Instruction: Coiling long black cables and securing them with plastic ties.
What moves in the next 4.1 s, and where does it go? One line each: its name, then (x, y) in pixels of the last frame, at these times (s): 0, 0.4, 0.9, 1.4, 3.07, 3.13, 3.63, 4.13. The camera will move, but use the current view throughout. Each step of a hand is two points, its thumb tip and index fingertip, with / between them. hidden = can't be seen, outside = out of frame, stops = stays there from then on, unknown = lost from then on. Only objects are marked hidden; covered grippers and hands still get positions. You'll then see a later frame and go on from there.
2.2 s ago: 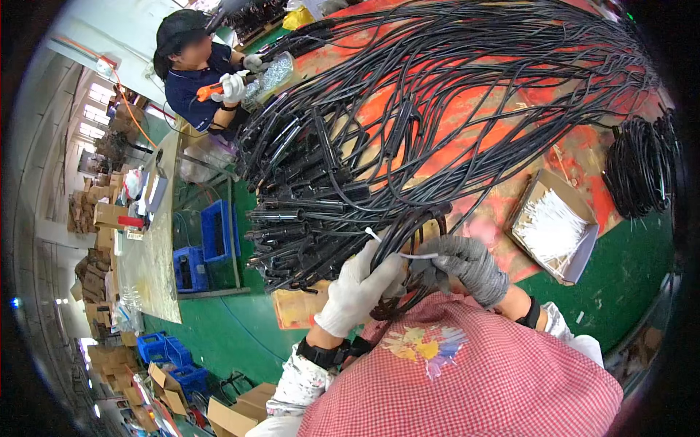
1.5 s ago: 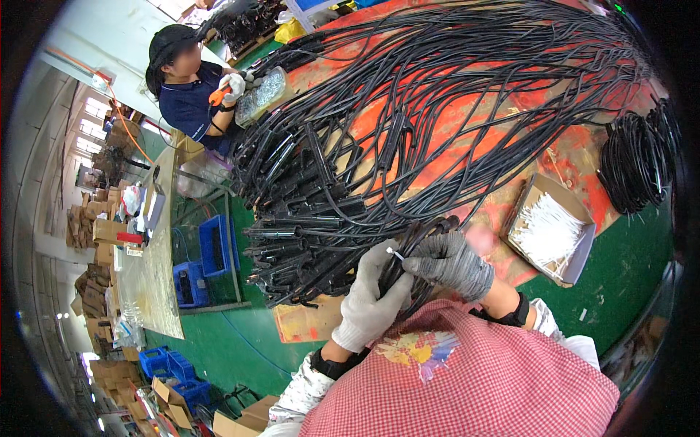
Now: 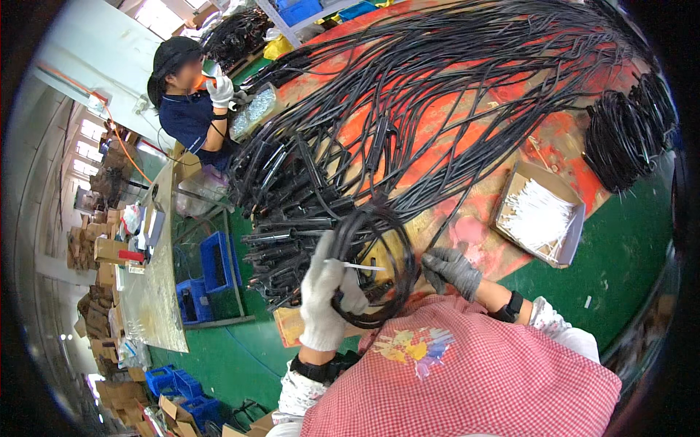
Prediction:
black cable with clamp handle: (372, 265) (342, 265) (425, 285) (529, 266) (622, 134) (620, 135) (615, 133) (621, 132)
white zip tie: (355, 265) (322, 370) (394, 421) (554, 378) (651, 158) (650, 159) (644, 166) (647, 151)
left hand: (334, 259)/(335, 232) (280, 339)/(296, 285) (382, 361)/(391, 344) (519, 289)/(504, 238) (622, 130)/(607, 114) (620, 131)/(605, 117) (585, 140)/(588, 137) (600, 145)/(588, 144)
right hand: (423, 252)/(416, 254) (379, 238)/(370, 238) (395, 280)/(377, 293) (560, 238)/(564, 211) (609, 83)/(607, 96) (607, 81)/(604, 90) (648, 162)/(642, 146) (649, 145)/(642, 142)

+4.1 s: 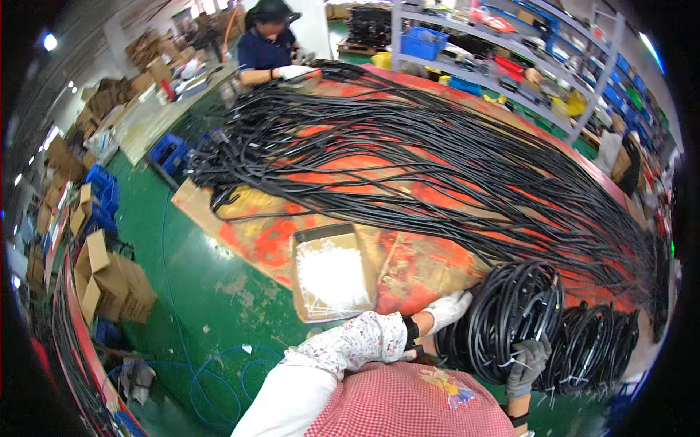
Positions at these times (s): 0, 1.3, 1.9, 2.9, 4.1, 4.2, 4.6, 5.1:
black cable with clamp handle: hidden hidden (217, 199) (144, 133) (186, 160) (172, 156) (171, 170) (143, 160)
left hand: (466, 301)/(462, 294) (161, 249)/(178, 247) (208, 191)/(210, 198) (131, 129)/(136, 136) (162, 130)/(164, 147) (143, 130)/(144, 142) (163, 148)/(168, 163) (135, 141)/(144, 151)
right hand: (520, 354)/(520, 347) (221, 226)/(233, 219) (209, 204)/(220, 209) (289, 158)/(300, 172) (227, 123)/(230, 129) (229, 141)/(238, 142) (177, 164)/(187, 159) (193, 165)/(202, 163)

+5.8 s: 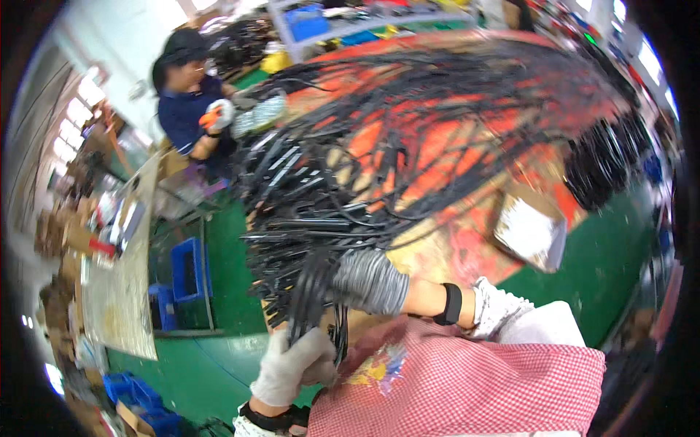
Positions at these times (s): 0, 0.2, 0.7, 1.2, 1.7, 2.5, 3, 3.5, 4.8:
black cable with clamp handle: (319, 306) (357, 282) (436, 251) (426, 249) (425, 259) (434, 247) (436, 257) (438, 298) (615, 240)
white zip tie: hidden hidden hidden (512, 221) (430, 248) (433, 246) (429, 263) (424, 282) (627, 280)
left hand: (317, 335)/(324, 355) (335, 321)/(337, 335) (434, 275)/(429, 273) (414, 245)/(415, 259) (423, 276)/(424, 277) (434, 265)/(423, 243) (431, 258)/(414, 242) (423, 291)/(435, 274) (624, 211)/(614, 205)
right hand: (333, 294)/(339, 286) (458, 223)/(461, 224) (519, 236)/(520, 233) (513, 225)/(515, 222) (465, 228)/(460, 235) (444, 251)/(438, 245) (410, 247)/(408, 234) (427, 286)/(423, 271) (635, 236)/(631, 232)

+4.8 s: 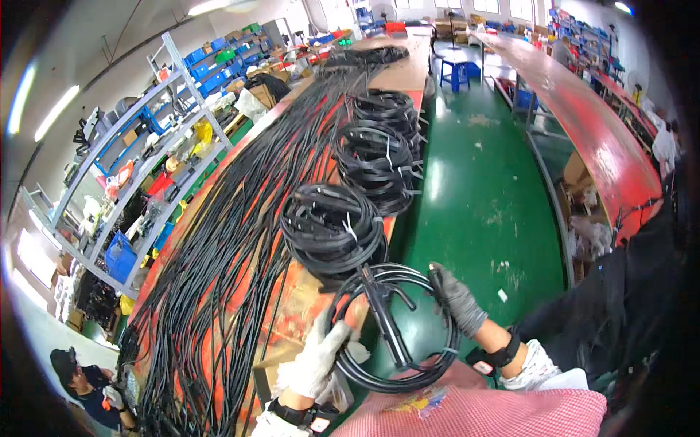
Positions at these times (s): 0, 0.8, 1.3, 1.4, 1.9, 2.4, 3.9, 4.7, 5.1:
black cable with clamp handle: (392, 327) (369, 153) (369, 150) (369, 150) (369, 150) (369, 150) hidden hidden hidden
cardboard box of white zip ties: (287, 377) (287, 377) (287, 377) (287, 377) (299, 390) (304, 381) hidden hidden outside
white zip tie: (450, 351) (402, 173) hidden hidden hidden hidden hidden hidden hidden
left hand: (343, 326)/(342, 311) (359, 164)/(344, 164) (359, 197)/(352, 195) (346, 245)/(340, 244) outside outside outside unknown
right hand: (429, 279)/(430, 264) (383, 137)/(375, 131) (394, 129)/(390, 124) (398, 139)/(391, 132) (328, 378)/(314, 375) (295, 406)/(286, 401) outside outside outside

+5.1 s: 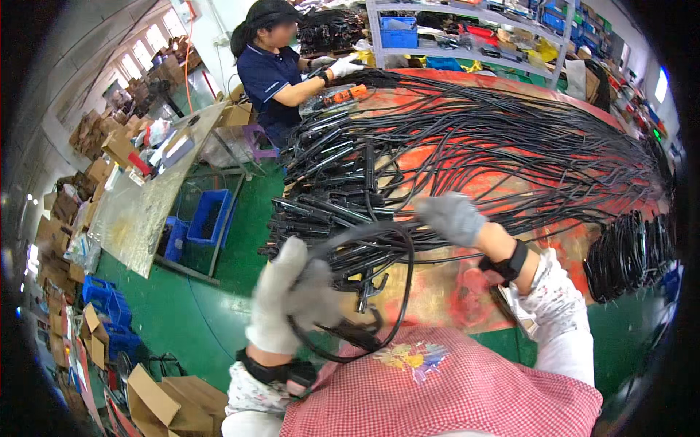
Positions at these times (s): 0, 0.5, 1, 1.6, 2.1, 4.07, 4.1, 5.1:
black cable with clamp handle: (350, 292) (327, 288) (238, 293) (213, 309) (268, 344) (447, 262) (447, 261) (460, 264)
left hand: (281, 255)/(308, 288) (311, 274)/(319, 261) (192, 275)/(206, 287) (160, 309)/(182, 319) (238, 348)/(265, 361) (426, 290)/(418, 257) (427, 291)/(419, 259) (430, 286)/(425, 249)
right hand: (428, 218)/(424, 216) (373, 288)/(393, 268) (489, 219)/(498, 224) (444, 221)/(449, 219) (282, 310)/(282, 295) (435, 274)/(442, 246) (435, 273)/(442, 243) (446, 272)/(441, 266)

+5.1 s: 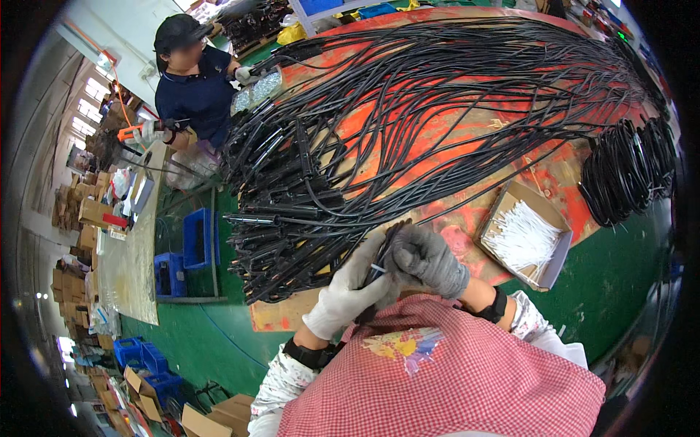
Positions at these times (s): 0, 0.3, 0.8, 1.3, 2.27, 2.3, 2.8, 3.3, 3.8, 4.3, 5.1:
black cable with clamp handle: (385, 268) (383, 273) (377, 271) (369, 274) (519, 231) (518, 232) (523, 225) (498, 240) stops
black cable with clamp handle: hidden hidden hidden hidden hidden hidden hidden (333, 263) (337, 250) (273, 275) (175, 302)
cardboard box of white zip ties: (524, 235) (524, 235) (527, 234) (438, 277) (410, 272) (410, 272) (410, 272) (410, 272) (410, 272) hidden hidden
white zip tie: (378, 269) (387, 268) (343, 284) (355, 294) (526, 277) (524, 278) hidden hidden hidden hidden hidden
left hand: (385, 276)/(373, 233) (353, 264)/(385, 243) (330, 259)/(347, 261) (337, 267)/(337, 265) (492, 292)/(499, 274) (483, 288)/(491, 269) (405, 316)/(399, 304) (300, 382)/(298, 375) (267, 347)/(266, 336) (256, 266)/(257, 242) (160, 288)/(172, 284)
right hand: (397, 258)/(394, 249) (397, 261)/(392, 255) (530, 228)/(539, 221) (487, 274)/(491, 260) (538, 233)/(547, 214) (535, 236)/(548, 213) (492, 230)/(496, 212) (337, 259)/(336, 238) (293, 206)/(304, 199) (261, 234)/(278, 226) (156, 289)/(166, 269)

